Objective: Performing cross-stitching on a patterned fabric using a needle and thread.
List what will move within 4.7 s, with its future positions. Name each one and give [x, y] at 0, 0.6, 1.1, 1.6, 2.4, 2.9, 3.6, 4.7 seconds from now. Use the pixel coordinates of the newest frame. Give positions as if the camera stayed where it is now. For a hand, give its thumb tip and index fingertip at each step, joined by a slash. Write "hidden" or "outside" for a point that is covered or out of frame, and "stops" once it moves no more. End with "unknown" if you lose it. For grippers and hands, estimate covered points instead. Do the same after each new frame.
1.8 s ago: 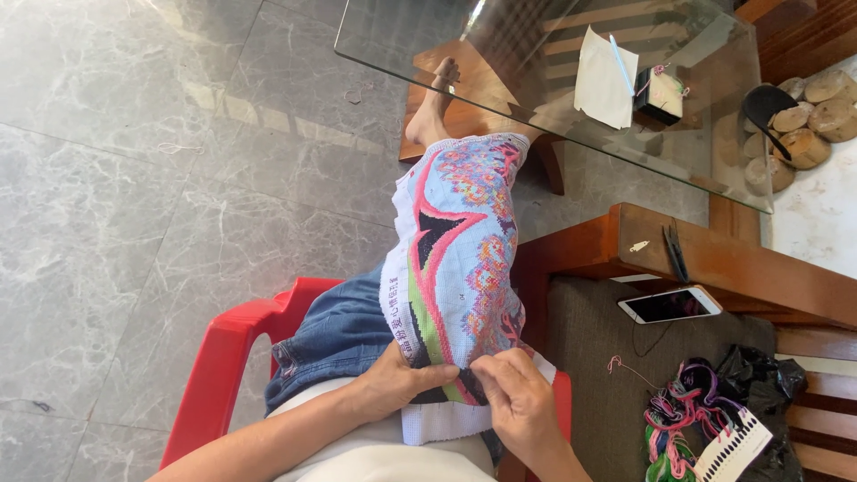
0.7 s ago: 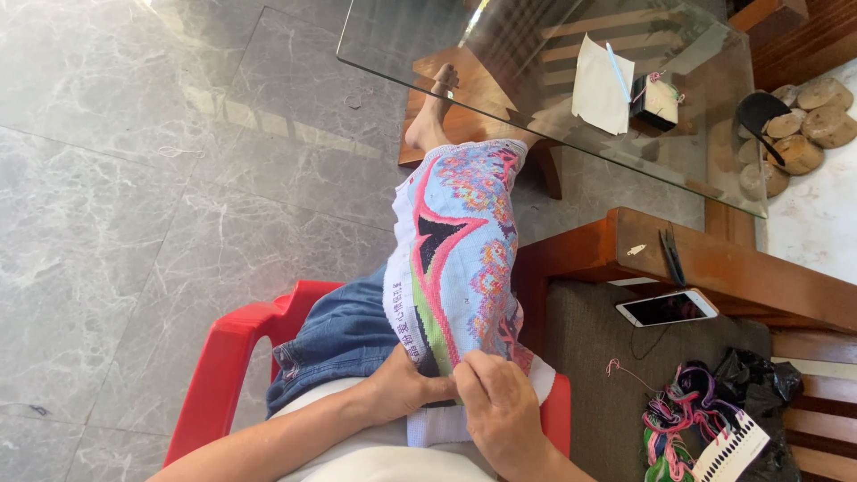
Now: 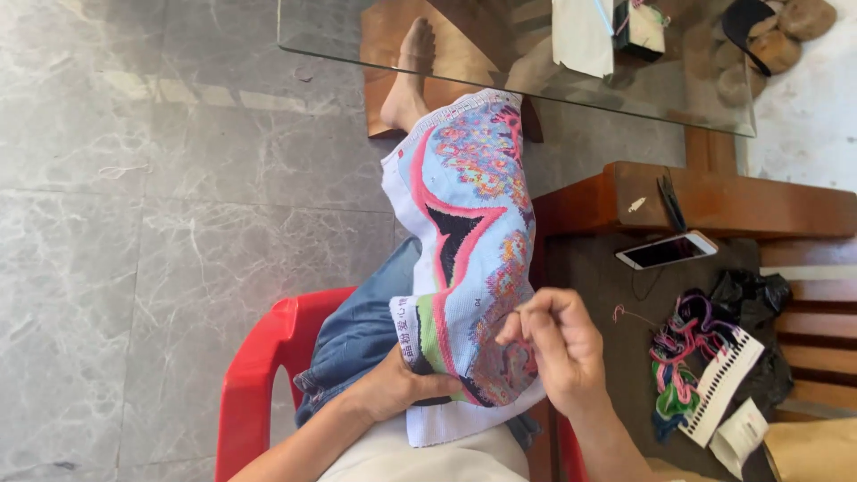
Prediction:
patterned cross-stitch fabric: [474, 262] [458, 253] [453, 251] [453, 251] [449, 248] [447, 258] stops
needle with black thread: [502, 335] [468, 362] [462, 361] [462, 357] [453, 357] [462, 363] [457, 407] [467, 371]
left hand: [462, 386]/[469, 343] [456, 369]/[464, 339] [452, 370]/[458, 334] [453, 368]/[457, 332] [447, 359]/[454, 331] [459, 383]/[462, 339] [457, 386]/[461, 349] [459, 390]/[464, 348]
right hand: [532, 318]/[524, 319] [481, 372]/[476, 360] [476, 370]/[470, 361] [480, 365]/[466, 360] [461, 361]/[459, 357] [468, 365]/[468, 358] [464, 441]/[460, 446] [485, 377]/[473, 367]

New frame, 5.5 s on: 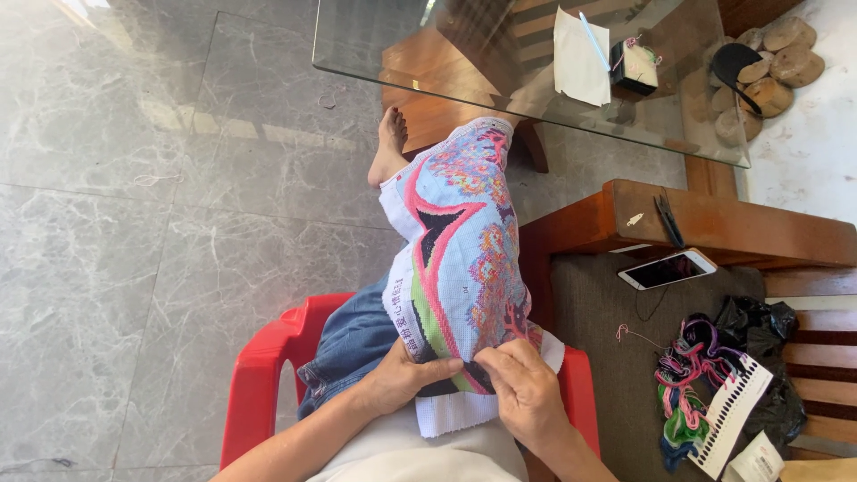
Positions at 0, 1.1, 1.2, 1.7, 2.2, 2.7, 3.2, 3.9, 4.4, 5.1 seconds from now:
needle with black thread: [471, 361] [449, 370] [458, 363] [486, 351] [468, 356] [467, 355] [469, 357] [466, 357] [469, 360] [453, 377]
right hand: [487, 362]/[478, 356] [464, 366]/[456, 360] [480, 353]/[471, 352] [501, 355]/[491, 348] [482, 364]/[476, 354] [483, 361]/[475, 356] [487, 357]/[476, 355] [473, 358]/[471, 362] [478, 359]/[480, 364] [463, 378]/[456, 373]

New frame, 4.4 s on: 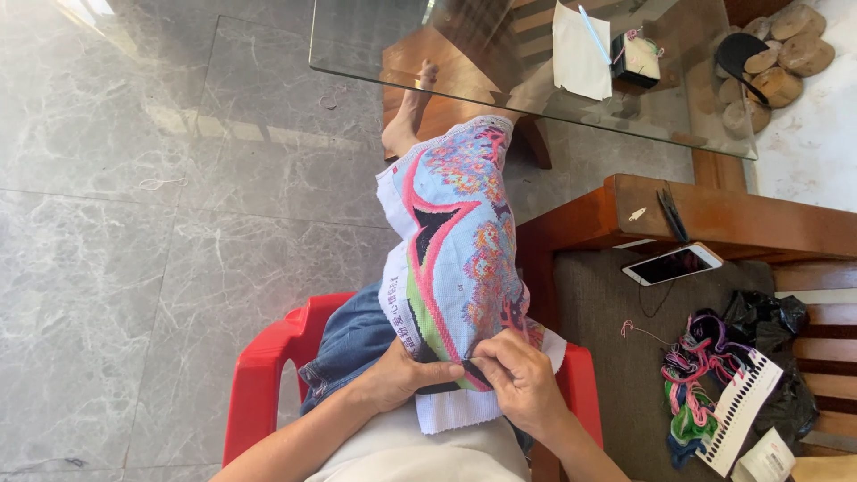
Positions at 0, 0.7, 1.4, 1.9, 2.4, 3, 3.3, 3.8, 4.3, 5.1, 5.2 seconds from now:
needle with black thread: [469, 359] [452, 376] [484, 371] [473, 361] [469, 360] [471, 357] [468, 357] [465, 359] [452, 347] [471, 352] [471, 352]
left hand: [464, 369]/[472, 333] [463, 375]/[466, 336] [467, 375]/[474, 343] [467, 376]/[474, 347] [466, 372]/[468, 352] [460, 357]/[473, 335] [458, 356]/[472, 336] [464, 365]/[472, 335] [465, 374]/[470, 335] stops
right hand: [477, 358]/[479, 363] [462, 377]/[454, 372] [495, 377]/[487, 374] [489, 367]/[481, 358] [498, 366]/[477, 357] [482, 359]/[475, 353] [479, 361]/[471, 351] [480, 367]/[470, 355] [464, 356]/[452, 351] [483, 364]/[476, 353] [482, 363]/[476, 352]

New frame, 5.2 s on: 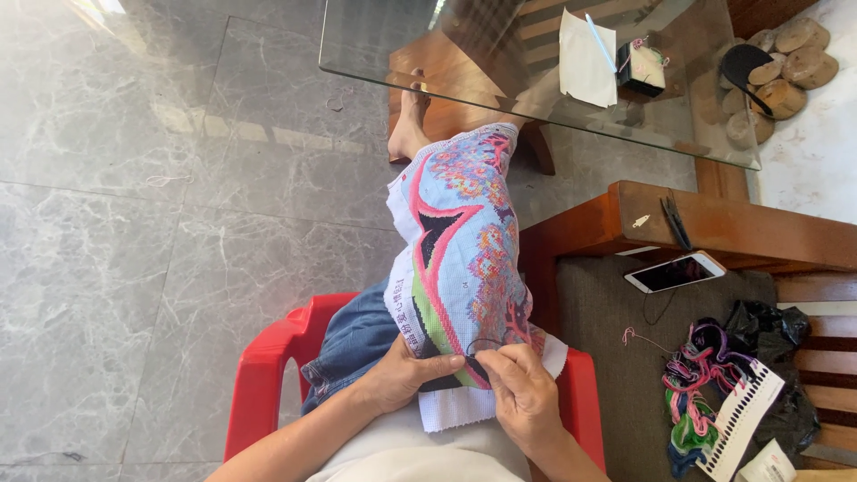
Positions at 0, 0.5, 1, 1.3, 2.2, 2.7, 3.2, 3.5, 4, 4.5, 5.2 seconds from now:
needle with black thread: [474, 353] [472, 355] [472, 354] [470, 354] [465, 354] [471, 359] [465, 376] [478, 415] [488, 376] [504, 372] [475, 364]
left hand: [463, 360]/[472, 330] [464, 360]/[472, 333] [464, 360]/[467, 338] [461, 358]/[475, 338] [463, 360]/[469, 331] [467, 364]/[476, 333] [472, 380]/[477, 345] [466, 377]/[475, 343] [467, 379]/[477, 347] [466, 380]/[474, 351] [472, 373]/[471, 340]
right hand: [485, 365]/[479, 353] [491, 361]/[478, 356] [489, 359]/[479, 358] [480, 357]/[473, 355] [477, 358]/[471, 358] [479, 362]/[477, 360] [467, 371]/[468, 370] [487, 454]/[486, 442] [500, 383]/[489, 382] [533, 360]/[523, 363] [489, 376]/[482, 362]

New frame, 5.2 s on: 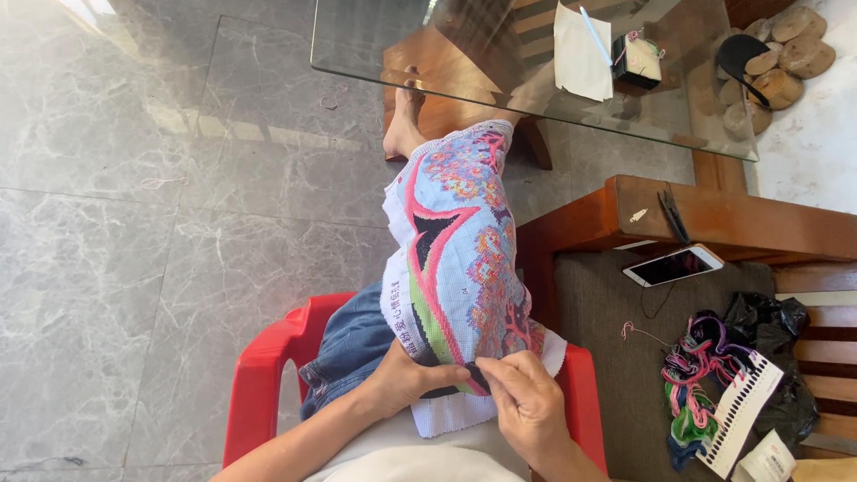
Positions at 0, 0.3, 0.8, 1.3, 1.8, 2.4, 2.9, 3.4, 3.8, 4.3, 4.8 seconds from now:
needle with black thread: [473, 363] [471, 364] [468, 365] [474, 361] [471, 362] [458, 360] [477, 335] [487, 347] [471, 360] stops
right hand: [487, 374]/[479, 361] [489, 373]/[479, 361] [484, 367]/[474, 364] [485, 363]/[476, 361] [481, 362]/[472, 362] [468, 369]/[463, 357] [482, 328]/[478, 337] [498, 351]/[491, 358] [489, 369]/[479, 358] [496, 368]/[478, 363] [496, 366]/[476, 360]

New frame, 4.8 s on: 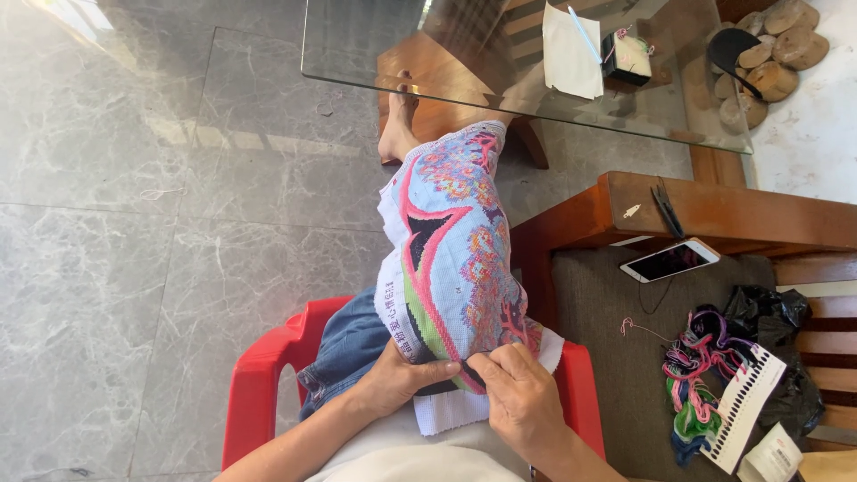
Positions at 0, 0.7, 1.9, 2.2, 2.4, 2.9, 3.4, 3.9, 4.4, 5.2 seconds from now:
needle with black thread: [465, 361] [467, 361] [466, 359] [463, 360] [463, 359] [471, 364] [452, 385] [484, 386] [469, 363] [467, 362]
right hand: [491, 363]/[470, 358] [488, 365]/[475, 360] [481, 362]/[474, 359] [475, 361]/[468, 360] [473, 361]/[467, 360] [478, 366]/[476, 359] [449, 399]/[455, 394] [499, 394]/[489, 388] [485, 370]/[475, 356] [496, 366]/[475, 359]

